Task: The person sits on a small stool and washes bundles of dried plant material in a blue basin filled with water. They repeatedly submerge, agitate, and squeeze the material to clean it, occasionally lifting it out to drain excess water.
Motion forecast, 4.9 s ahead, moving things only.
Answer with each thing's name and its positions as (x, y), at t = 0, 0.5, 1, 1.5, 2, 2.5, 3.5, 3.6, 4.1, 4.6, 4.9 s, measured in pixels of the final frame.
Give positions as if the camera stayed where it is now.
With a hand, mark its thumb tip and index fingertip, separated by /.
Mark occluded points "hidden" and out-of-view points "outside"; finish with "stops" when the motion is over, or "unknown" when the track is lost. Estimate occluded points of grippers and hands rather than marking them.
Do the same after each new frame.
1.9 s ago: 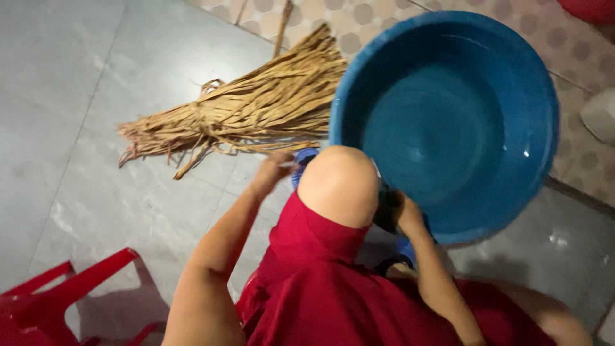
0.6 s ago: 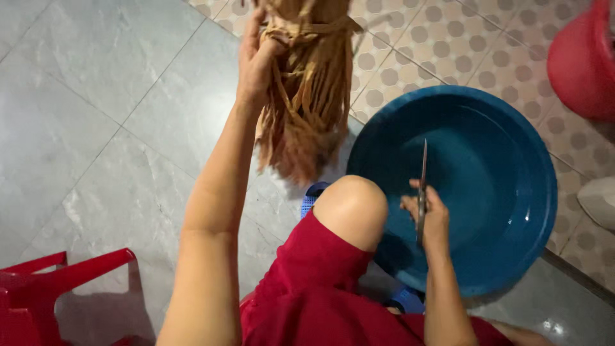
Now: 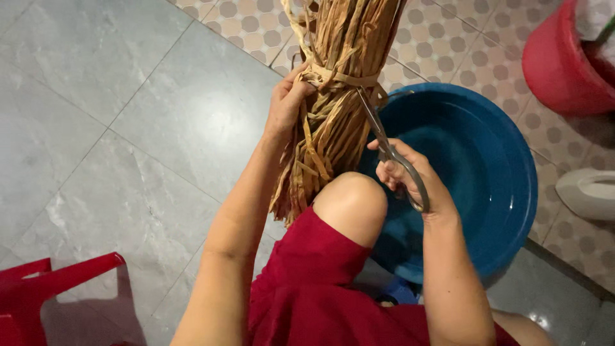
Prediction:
large bundle of dried stalks: (338, 86) (316, 74) (294, 74) (278, 81) (282, 82) (279, 89) (290, 93) (291, 94) (256, 58) (273, 145) (282, 147)
metal scissors: (386, 149) (356, 123) (329, 116) (310, 120) (315, 119) (316, 125) (340, 124) (349, 100) (316, 56) (306, 134) (338, 139)
left hand: (310, 89)/(316, 63) (289, 86)/(289, 56) (277, 50)/(280, 58) (248, 67)/(257, 73) (258, 71)/(266, 70) (257, 75)/(269, 78) (266, 80)/(274, 80) (271, 83)/(276, 88) (230, 60)/(229, 49) (237, 175)/(247, 171) (273, 202)/(285, 213)
right hand: (384, 163)/(372, 147) (351, 140)/(338, 123) (314, 133)/(312, 114) (301, 142)/(297, 118) (303, 140)/(301, 118) (300, 142)/(303, 115) (319, 134)/(329, 102) (332, 113)/(345, 85) (302, 59)/(307, 10) (308, 150)/(303, 120) (330, 156)/(336, 133)

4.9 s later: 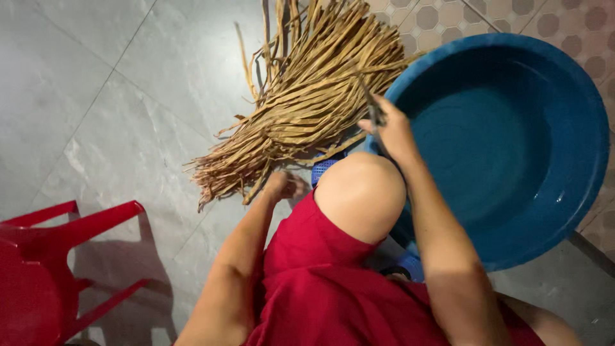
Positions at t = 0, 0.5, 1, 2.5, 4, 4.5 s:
metal scissors: (372, 104) (354, 103) (6, 220) hidden hidden hidden
left hand: (290, 163)/(302, 176) (365, 108)/(373, 110) (15, 210)/(2, 211) (272, 121)/(271, 96) unknown
right hand: (359, 124)/(370, 95) (372, 148)/(375, 113) (426, 167)/(425, 158) (435, 197)/(433, 189) (534, 164)/(521, 145) (445, 175)/(458, 169)

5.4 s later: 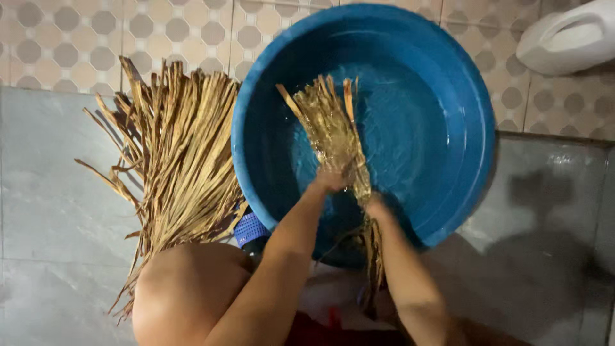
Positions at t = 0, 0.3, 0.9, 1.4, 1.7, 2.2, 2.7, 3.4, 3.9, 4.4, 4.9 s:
small bunch of dried stalks: (351, 168) (365, 177) (347, 165) (346, 171) (352, 165) (338, 85) (337, 137) (328, 182) (330, 187) (342, 187) (327, 202)
left hand: (354, 169)/(348, 156) (310, 137)/(307, 146) (341, 144)/(344, 145) (349, 145)/(348, 143) (353, 127)/(352, 123) (336, 46)/(330, 45) (329, 104)/(327, 101) (305, 159)/(296, 156) (331, 143)/(325, 133) (355, 161)/(352, 159) (325, 153)/(319, 164)
right hand: (358, 200)/(363, 197) (368, 202)/(375, 198) (345, 158)/(346, 155) (344, 175)/(340, 170) (356, 172)/(348, 163) (374, 139)/(384, 121) (371, 174)/(391, 154) (361, 196)/(374, 177) (366, 193)/(370, 168) (357, 134)/(352, 129) (350, 157)/(351, 155)

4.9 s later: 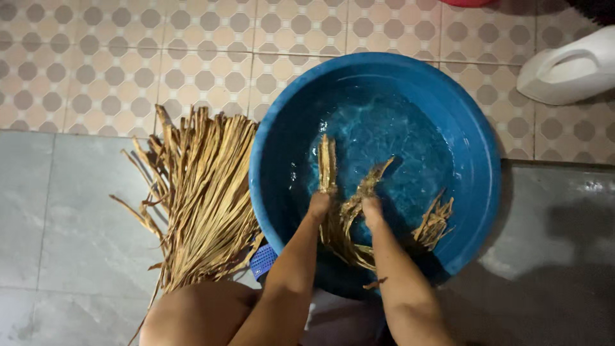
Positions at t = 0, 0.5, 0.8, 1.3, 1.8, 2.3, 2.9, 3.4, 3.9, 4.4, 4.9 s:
small bunch of dried stalks: (341, 231) (344, 209) (359, 215) (344, 220) (348, 211) (374, 207) (446, 199) (468, 193) (381, 222) (432, 228) (441, 200)
left hand: (338, 182)/(332, 193) (336, 169)/(351, 174) (351, 167)/(352, 174) (346, 197)/(334, 189) (351, 167)/(342, 158) (378, 204)/(379, 190) (429, 202)/(453, 181) (378, 140)/(388, 125) (349, 201)/(341, 195) (373, 184)/(343, 166) (440, 234)/(438, 215)
right hand: (362, 185)/(363, 184) (339, 177)/(343, 173) (370, 173)/(376, 169) (348, 224)/(348, 212) (345, 230)/(353, 219) (426, 182)/(421, 168) (478, 205)/(492, 179) (557, 243)/(563, 225) (415, 224)/(429, 215) (479, 218)/(486, 201) (456, 182)/(478, 153)

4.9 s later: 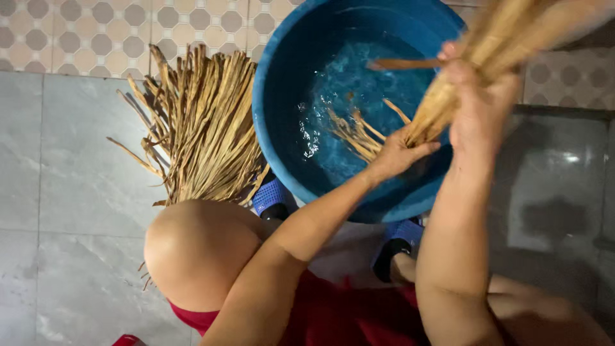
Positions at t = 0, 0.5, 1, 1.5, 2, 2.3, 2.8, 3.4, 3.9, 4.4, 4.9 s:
small bunch of dried stalks: (437, 108) (338, 140) stops
left hand: (434, 146)/(432, 132) (346, 141)/(338, 150) (368, 98)/(348, 79) (348, 81)/(352, 55) outside outside outside (415, 23)/outside unknown
right hand: (454, 71)/(474, 46) (346, 174)/(350, 157) (408, 131)/(404, 108) (379, 135)/(382, 119) (422, 98)/(447, 31) (466, 81)/(514, 21) (475, 40)/(503, 4) (457, 104)/(492, 65) unknown

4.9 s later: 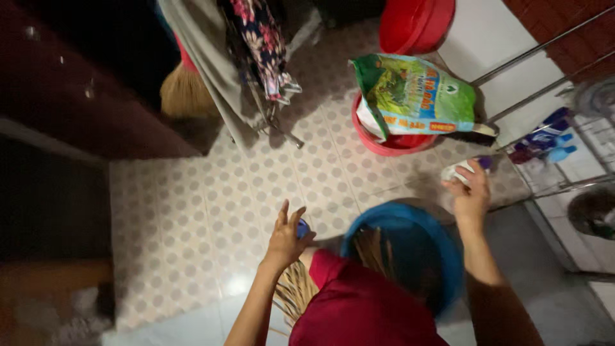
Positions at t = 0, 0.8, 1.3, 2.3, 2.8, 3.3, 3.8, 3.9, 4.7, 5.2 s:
left hand: (311, 235)/(302, 209) (339, 76)/(352, 56) (377, 1)/(383, 0) outside outside outside outside outside outside (402, 31)/(409, 34)
right hand: (452, 180)/(469, 160) (415, 116)/(422, 109) (423, 74)/(426, 75) outside outside unknown

